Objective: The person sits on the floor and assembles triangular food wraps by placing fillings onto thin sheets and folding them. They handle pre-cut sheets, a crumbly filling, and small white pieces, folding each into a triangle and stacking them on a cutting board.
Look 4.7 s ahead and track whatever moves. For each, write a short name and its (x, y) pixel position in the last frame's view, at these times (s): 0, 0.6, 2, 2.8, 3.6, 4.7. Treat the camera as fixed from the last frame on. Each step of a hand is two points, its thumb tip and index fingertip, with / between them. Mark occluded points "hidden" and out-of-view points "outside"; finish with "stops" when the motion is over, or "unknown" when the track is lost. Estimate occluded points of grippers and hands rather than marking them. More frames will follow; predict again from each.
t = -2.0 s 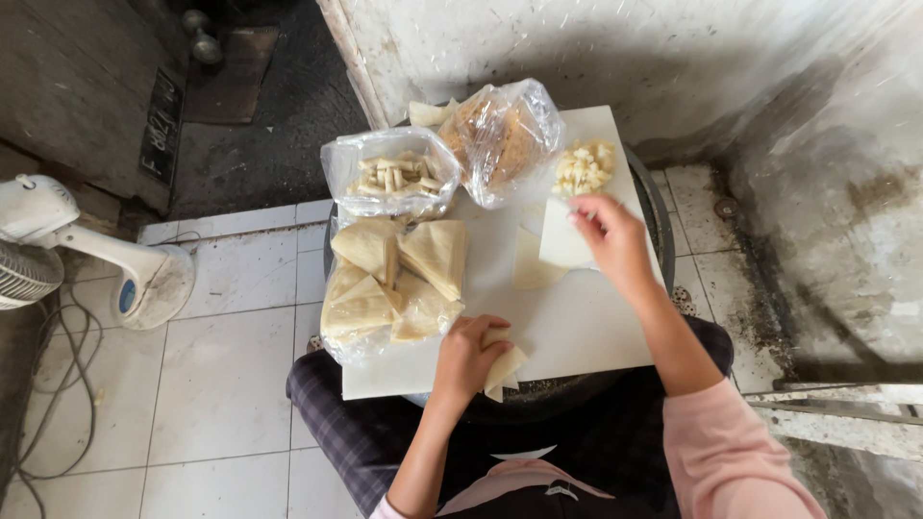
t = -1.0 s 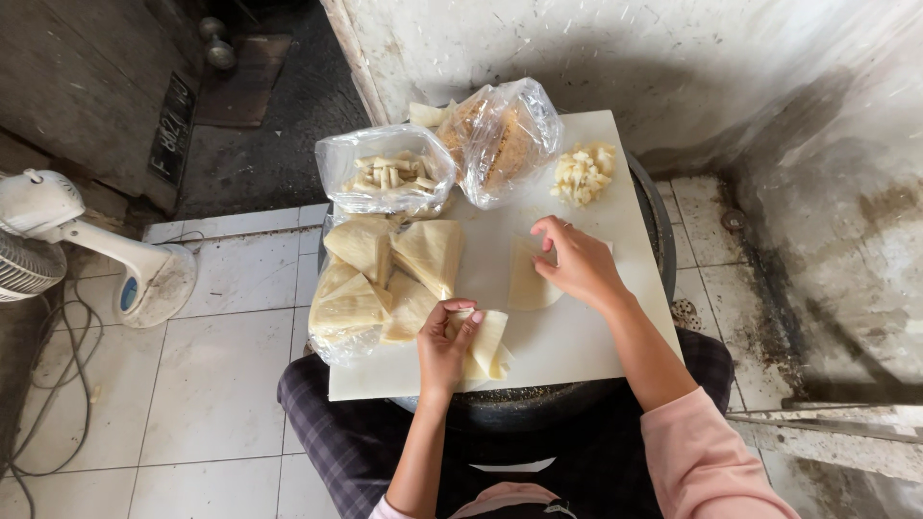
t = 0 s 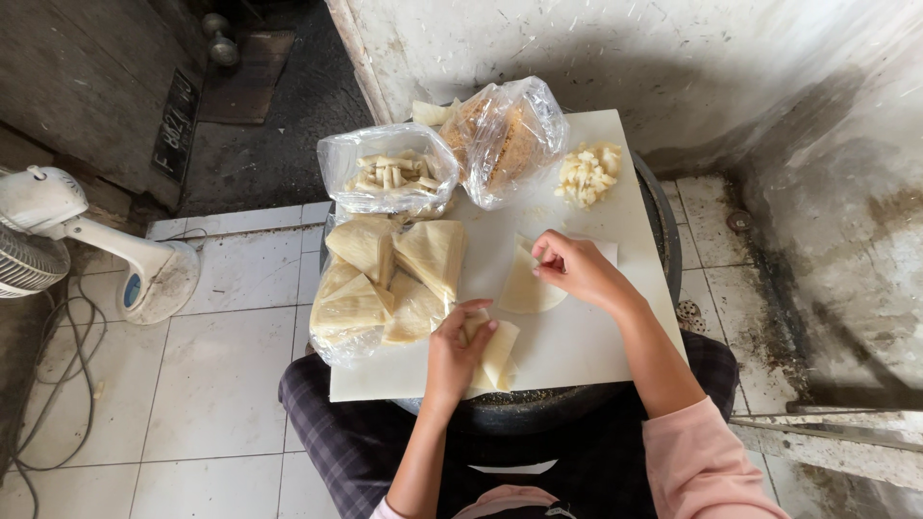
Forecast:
white paper piece: (606, 252) (574, 248) (629, 230) stops
small stack of triangular wrapper sheets: (495, 355) (518, 347) (518, 347) (518, 347) (494, 323) (499, 319)
thin triangular wrapper sheet: (528, 283) (539, 280) (531, 257) stops
left hand: (495, 323)/(488, 301) (505, 317)/(512, 291) (504, 313)/(508, 282) (505, 310)/(508, 282) (477, 306)/(468, 286) (480, 319)/(480, 286)
right hand: (534, 271)/(538, 257) (559, 237)/(573, 228) (546, 228)/(554, 227) (541, 244)/(549, 240) (548, 237)/(553, 231) (514, 290)/(502, 282)

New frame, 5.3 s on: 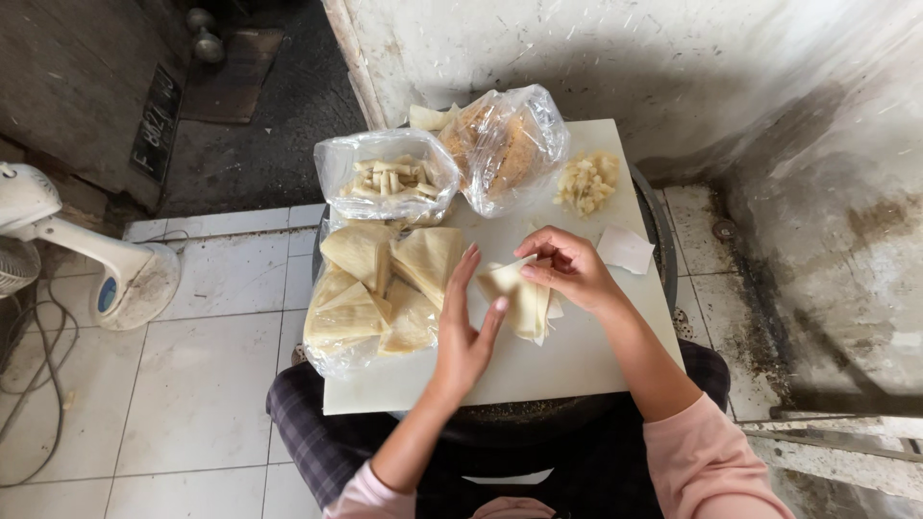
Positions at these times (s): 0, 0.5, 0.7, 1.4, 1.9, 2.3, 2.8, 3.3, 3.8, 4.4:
small stack of triangular wrapper sheets: (519, 297) (526, 239) (521, 235) (514, 232) (521, 230) (526, 250) (534, 245) (529, 253) (504, 208) (521, 209)
pale single wrapper sheet: hidden hidden hidden hidden hidden hidden hidden hidden (517, 238) (535, 252)
left hand: (510, 304)/(483, 257) (521, 234)/(519, 231) (513, 229)/(514, 220) (506, 224)/(513, 220) (509, 224)/(513, 213) (515, 229)/(524, 224) (497, 215)/(527, 223) (517, 231)/(528, 235) (483, 209)/(496, 211) (508, 235)/(524, 225)
right hand: (526, 272)/(522, 257) (547, 240)/(555, 204) (544, 242)/(555, 206) (529, 248)/(539, 237) (548, 237)/(550, 229) (542, 241)/(558, 227) (550, 227)/(561, 203) (547, 236)/(541, 224) (546, 251)/(544, 241) (552, 231)/(561, 217)

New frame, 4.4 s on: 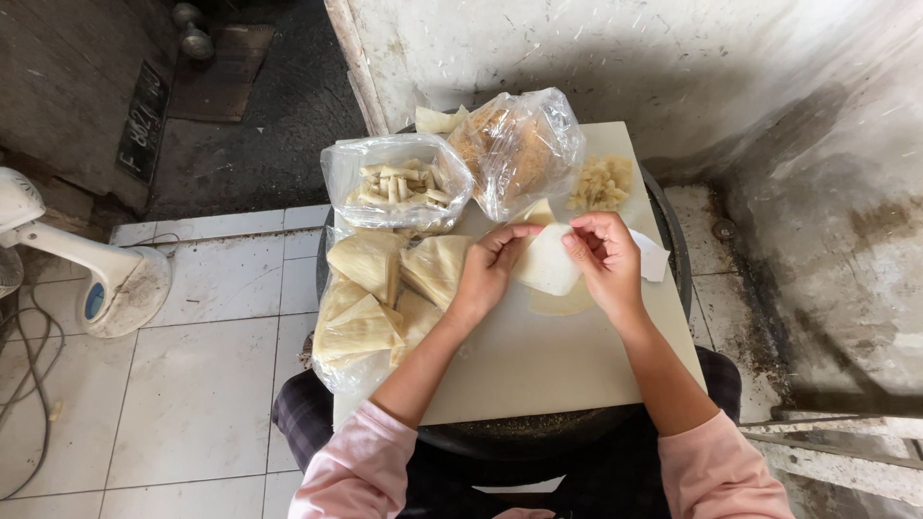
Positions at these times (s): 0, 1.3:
right hand: (566, 239)/(575, 225) (544, 264)/(555, 237)

